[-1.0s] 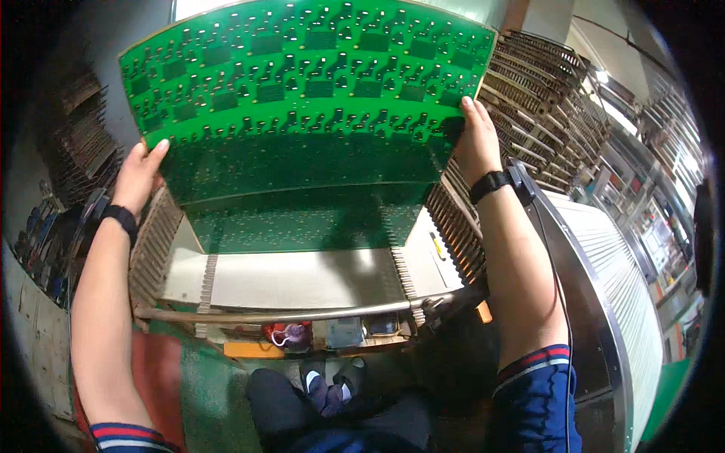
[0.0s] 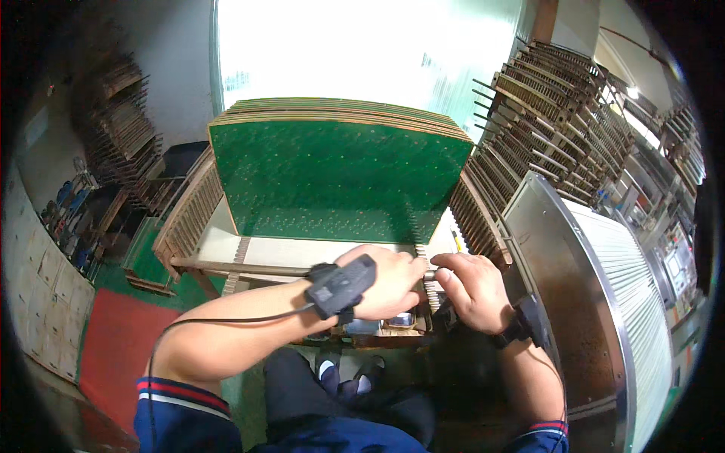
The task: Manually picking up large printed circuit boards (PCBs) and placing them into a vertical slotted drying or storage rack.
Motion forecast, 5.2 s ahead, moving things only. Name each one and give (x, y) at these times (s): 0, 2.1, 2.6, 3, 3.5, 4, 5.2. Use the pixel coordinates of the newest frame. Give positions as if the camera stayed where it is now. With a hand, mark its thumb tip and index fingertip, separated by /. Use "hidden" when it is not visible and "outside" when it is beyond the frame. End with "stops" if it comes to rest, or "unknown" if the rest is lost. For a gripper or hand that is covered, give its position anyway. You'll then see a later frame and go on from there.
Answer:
left hand: (418, 294)/(413, 275) (337, 217)/(336, 197) (334, 216)/(333, 196) (332, 219)/(330, 199) (311, 216)/(318, 196) (315, 222)/(323, 202) (317, 226)/(324, 205)
right hand: (437, 277)/(438, 266) (613, 270)/(612, 265) (613, 270)/(614, 264) (612, 267)/(611, 261) (599, 262)/(599, 258) (601, 267)/(600, 261) (632, 261)/(639, 255)

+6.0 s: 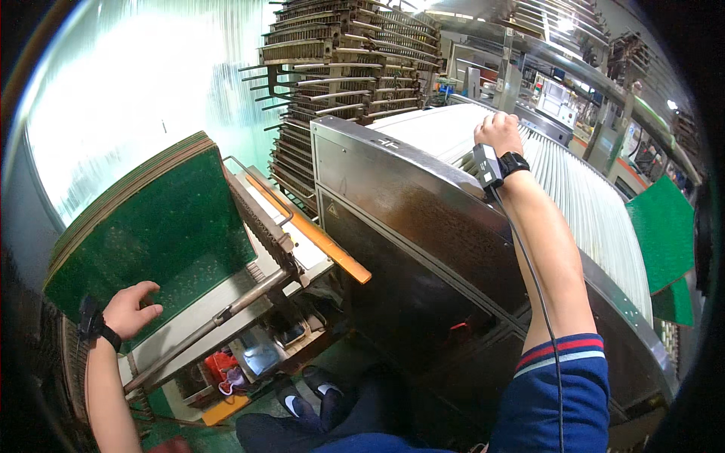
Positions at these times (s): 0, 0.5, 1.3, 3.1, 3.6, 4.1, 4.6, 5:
left hand: (157, 313)/(153, 290) (158, 314)/(155, 290) (165, 281)/(164, 277) (138, 286)/(124, 271) (157, 316)/(153, 291) stops
right hand: (485, 132)/(488, 131) (485, 132)/(489, 135) (486, 140)/(487, 139) (480, 146)/(479, 148) (455, 129)/(458, 124) (447, 127)/(449, 121) (450, 127)/(453, 125) (451, 138)/(453, 131)

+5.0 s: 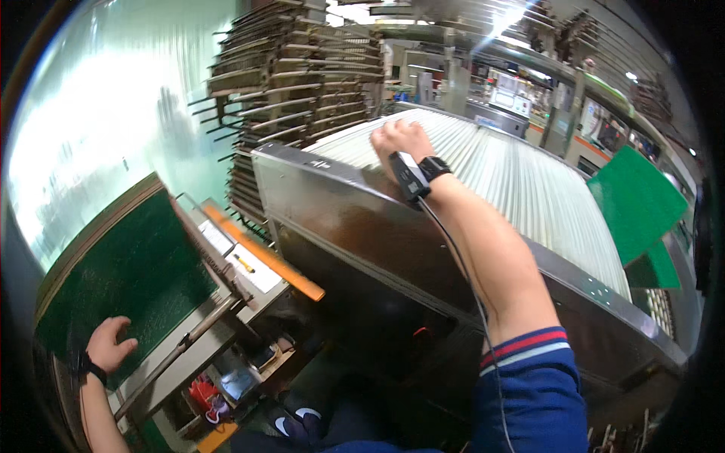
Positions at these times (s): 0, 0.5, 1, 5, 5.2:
pair of large green circuit boards: (637, 204) (637, 204) (637, 204) (42, 245) (50, 230)
right hand: (381, 147)/(383, 139) (579, 126)/(600, 109) (668, 257)/(664, 267) unknown

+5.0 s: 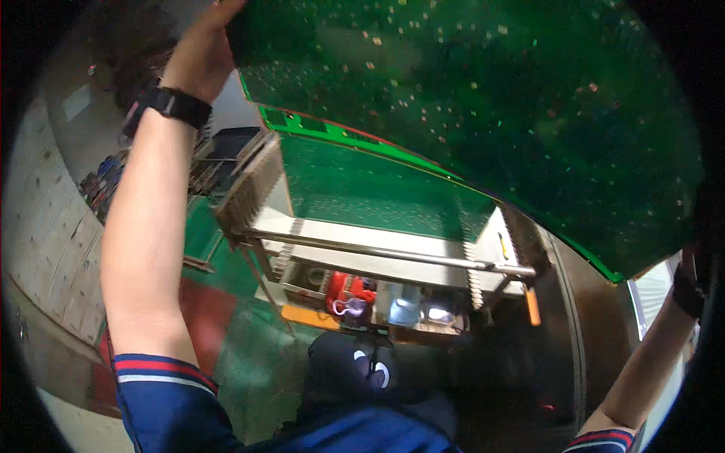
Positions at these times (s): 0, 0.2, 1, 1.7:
pair of large green circuit boards: (464, 85) (421, 72) (409, 81) (421, 89)
left hand: outside (241, 34)/(253, 31) (267, 68)/(263, 68) (278, 70)/(264, 63)

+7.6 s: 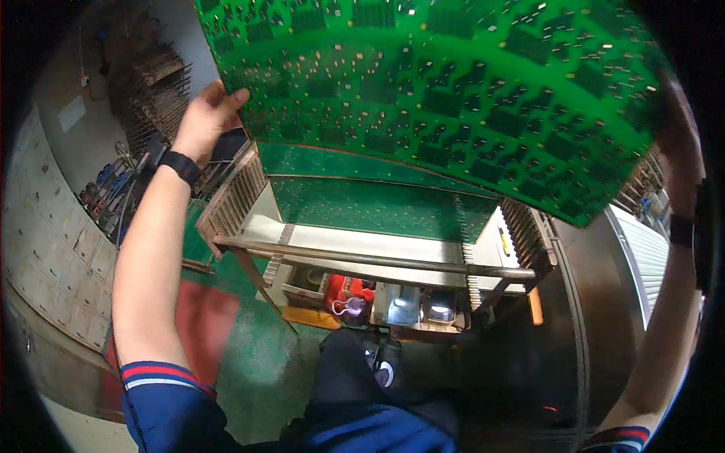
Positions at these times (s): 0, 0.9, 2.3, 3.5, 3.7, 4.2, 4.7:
large green circuit board: (436, 79) (410, 94) (432, 80) (419, 81) (414, 81) (427, 81) (421, 78)
left hand: (246, 92)/(243, 90) (259, 121)/(259, 119) (397, 35)/(382, 14) (390, 42)/(384, 16) (389, 43)/(380, 15) (387, 39)/(382, 14) (366, 35)/(359, 9)
right hand: (643, 87)/(633, 56) (553, 72)/(546, 75) (475, 281)/(475, 256) (482, 268)/(483, 239) (513, 196)/(515, 178) (483, 221)/(487, 217) (473, 277)/(479, 265)

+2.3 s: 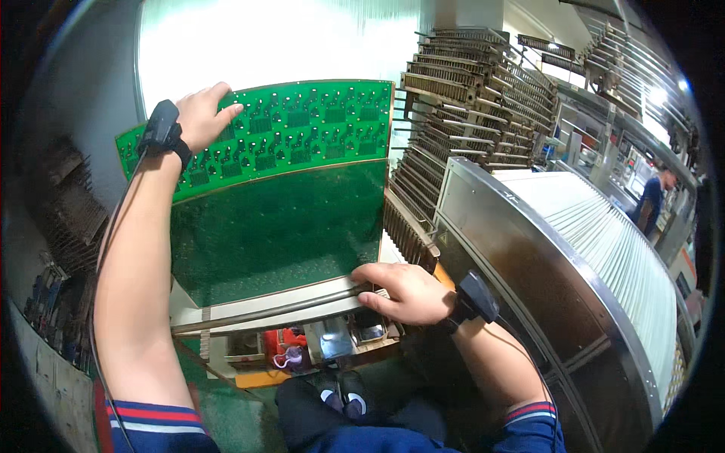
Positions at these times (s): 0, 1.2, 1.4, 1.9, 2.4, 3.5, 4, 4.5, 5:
large green circuit board: (278, 136) (268, 141) (263, 142) (274, 139) (271, 136) (273, 141) (268, 148) (266, 155) (227, 152)
left hand: (238, 107)/(226, 88) (234, 115)/(227, 89) (234, 116)/(224, 88) (230, 114)/(225, 88) (215, 114)/(207, 88) (283, 115)/(279, 80) (287, 119)/(273, 86) (292, 117)/(276, 90) (308, 116)/(288, 91)
right hand: (364, 299)/(359, 277) (365, 286)/(360, 260) (372, 214)/(371, 196) (356, 244)/(362, 238) (361, 296)/(366, 282) (358, 300)/(346, 294) (346, 303)/(343, 293) (335, 95)/(353, 80) (325, 58)/(318, 45)

